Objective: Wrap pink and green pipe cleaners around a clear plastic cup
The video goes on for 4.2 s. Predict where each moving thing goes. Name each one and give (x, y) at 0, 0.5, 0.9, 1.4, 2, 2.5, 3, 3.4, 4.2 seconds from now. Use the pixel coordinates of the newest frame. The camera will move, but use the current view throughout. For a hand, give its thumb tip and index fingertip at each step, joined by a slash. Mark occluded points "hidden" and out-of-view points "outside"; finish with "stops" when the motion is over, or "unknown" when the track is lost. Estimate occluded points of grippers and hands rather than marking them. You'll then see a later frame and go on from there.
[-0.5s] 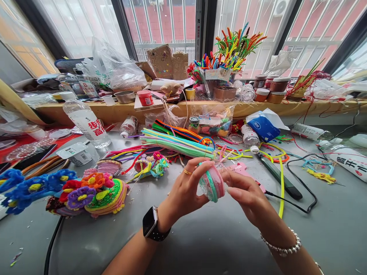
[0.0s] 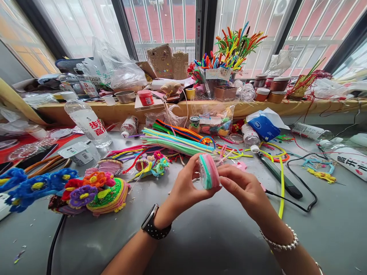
clear plastic cup wrapped with pipe cleaners: (208, 172) (207, 173) (209, 173) (208, 174) (209, 173) (217, 185) (217, 186) (202, 169) (207, 178)
pink pipe cleaner: (213, 170) (212, 171) (214, 171) (213, 172) (213, 172) (224, 184) (225, 185) (197, 166) (206, 181)
left hand: (220, 188)/(208, 158) (221, 188)/(211, 162) (221, 190)/(212, 162) (218, 190)/(209, 158) (218, 189)/(209, 158) (214, 186)/(222, 168) (214, 189)/(222, 169) (210, 173)/(213, 165) (207, 171)/(219, 181)
right hand: (218, 180)/(211, 180) (214, 183)/(215, 185) (210, 184)/(213, 186) (209, 188)/(217, 192) (212, 188)/(216, 189) (225, 175)/(222, 188) (222, 176)/(219, 189) (221, 191)/(214, 174) (208, 196)/(216, 199)

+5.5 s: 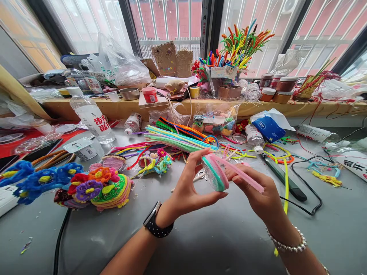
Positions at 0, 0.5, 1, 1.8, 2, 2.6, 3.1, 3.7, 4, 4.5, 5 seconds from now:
clear plastic cup wrapped with pipe cleaners: (214, 173) (220, 178) (214, 174) (192, 154) (184, 152) (185, 151) (198, 156) (209, 165) stops
pink pipe cleaner: (232, 169) (237, 183) (227, 191) (200, 150) (187, 139) (190, 137) (206, 144) (214, 155) stops
pink hot glue gun: (245, 165) (245, 165) (245, 165) (245, 165) (245, 167) (244, 169) (260, 145) (253, 149) (251, 148) stops
left hand: (225, 197)/(211, 152) (221, 191)/(225, 162) (215, 170)/(219, 164) (183, 146)/(197, 145) (171, 145)/(187, 142) (172, 144)/(181, 142) (191, 150)/(197, 148) (202, 156)/(212, 156) stops
right hand: (232, 177)/(226, 184) (237, 173)/(227, 183) (227, 177)/(220, 185) (250, 156)/(239, 161) unknown

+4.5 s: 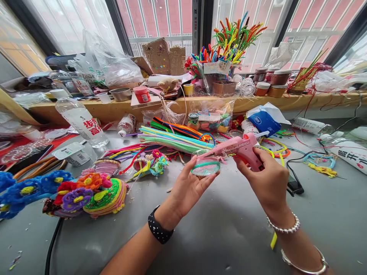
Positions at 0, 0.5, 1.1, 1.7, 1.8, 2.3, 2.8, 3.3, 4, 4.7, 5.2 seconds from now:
pink hot glue gun: (244, 147) (244, 147) (246, 146) (250, 145) (250, 144) (255, 143) (258, 144) (263, 143) (266, 143) stops
left hand: (198, 157)/(208, 156) (198, 156)/(208, 155) (196, 156)/(207, 155) (195, 156)/(205, 154) (194, 156)/(204, 153) (194, 155)/(204, 151) (192, 155)/(207, 151) (189, 154)/(201, 149) (187, 155)/(203, 151) stops
right hand: (234, 157)/(247, 149) (236, 157)/(247, 151) (238, 156)/(249, 150) (241, 156)/(251, 151) (241, 156)/(252, 151) (245, 156)/(258, 149) (247, 156)/(261, 149) (249, 157)/(265, 149) (251, 157)/(266, 149) (252, 157)/(270, 149) (250, 157)/(270, 148)

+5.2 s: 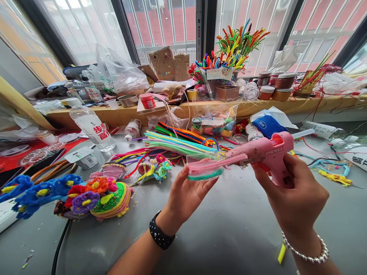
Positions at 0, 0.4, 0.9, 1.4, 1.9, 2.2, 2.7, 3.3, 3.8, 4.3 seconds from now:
clear plastic cup wrapped with pipe cleaners: (204, 169) (204, 169) (203, 168) (203, 168) (202, 168) (201, 168) (200, 168) (198, 168) stops
pink pipe cleaner: (213, 165) (213, 165) (213, 165) (212, 166) (210, 167) (209, 169) (206, 170) (203, 173) (200, 172) (198, 173)
left hand: (190, 163)/(207, 159) (189, 163)/(207, 160) (187, 162)/(206, 159) (186, 163)/(207, 159) (184, 163)/(205, 158) (183, 163)/(206, 156) (181, 163)/(205, 154) (179, 163)/(206, 153) stops

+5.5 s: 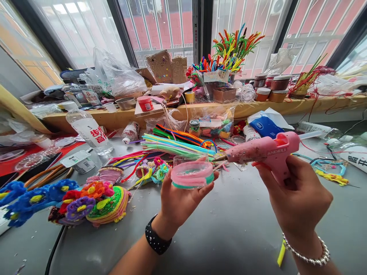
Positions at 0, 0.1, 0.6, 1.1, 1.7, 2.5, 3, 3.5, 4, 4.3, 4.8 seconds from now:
clear plastic cup wrapped with pipe cleaners: (192, 173) (192, 173) (194, 177) (194, 176) (194, 176) (192, 172) (184, 164) (200, 172) (208, 178) (208, 180) (212, 185)
pink pipe cleaner: (192, 180) (190, 181) (177, 184) (177, 183) (178, 182) (183, 176) (183, 160) (222, 183) (228, 197) (221, 196) (223, 197)
pink hot glue gun: (272, 150) (274, 151) (271, 155) (271, 156) (270, 156) (270, 154) (257, 157) (243, 180) stops
left hand: (171, 168)/(201, 154) (171, 167)/(202, 154) (174, 168)/(206, 158) (175, 170)/(206, 158) (175, 170)/(207, 158) (173, 169)/(204, 160) (169, 160)/(193, 149) (188, 169)/(196, 151) (198, 178)/(203, 154) (195, 177)/(207, 158) (196, 179)/(216, 165)
right hand: (257, 166)/(277, 157) (258, 164)/(278, 157) (253, 168)/(275, 160) (256, 169)/(275, 162) (255, 169)/(273, 162) (255, 166)/(273, 160) (251, 166)/(262, 161) (247, 168)/(243, 178) (290, 207)/(264, 210) (248, 193)/(255, 210) (249, 194)/(260, 206)

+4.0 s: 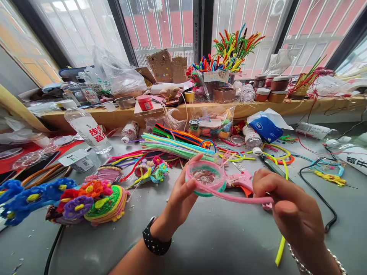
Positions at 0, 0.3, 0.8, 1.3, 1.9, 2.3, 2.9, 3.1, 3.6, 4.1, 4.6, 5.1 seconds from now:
clear plastic cup wrapped with pipe cleaners: (206, 177) (207, 179) (211, 185) (211, 192) (213, 198) (213, 200) (213, 193) (212, 187) (208, 181) stops
pink pipe cleaner: (227, 196) (219, 195) (221, 197) (219, 206) (220, 212) (218, 213) (217, 204) (215, 197) (214, 191) stops
left hand: (196, 178)/(202, 154) (194, 176)/(206, 158) (195, 178)/(215, 164) (192, 188)/(215, 164) (194, 191)/(223, 171) (194, 192)/(224, 175) (195, 181)/(219, 179) (196, 172)/(217, 171) (210, 195)/(216, 167) (209, 194)/(217, 168) (206, 191)/(215, 168) (204, 190)/(215, 167)
right hand: (288, 207)/(263, 210) (246, 193)/(253, 210) (248, 194)/(258, 205) (247, 193)/(254, 203) (247, 197)/(253, 205) (242, 195)/(249, 202) (239, 194)/(245, 199) (235, 190)/(242, 198) (229, 187)/(237, 195) (228, 188)/(234, 195) (227, 189)/(233, 196) (227, 189)/(231, 197)

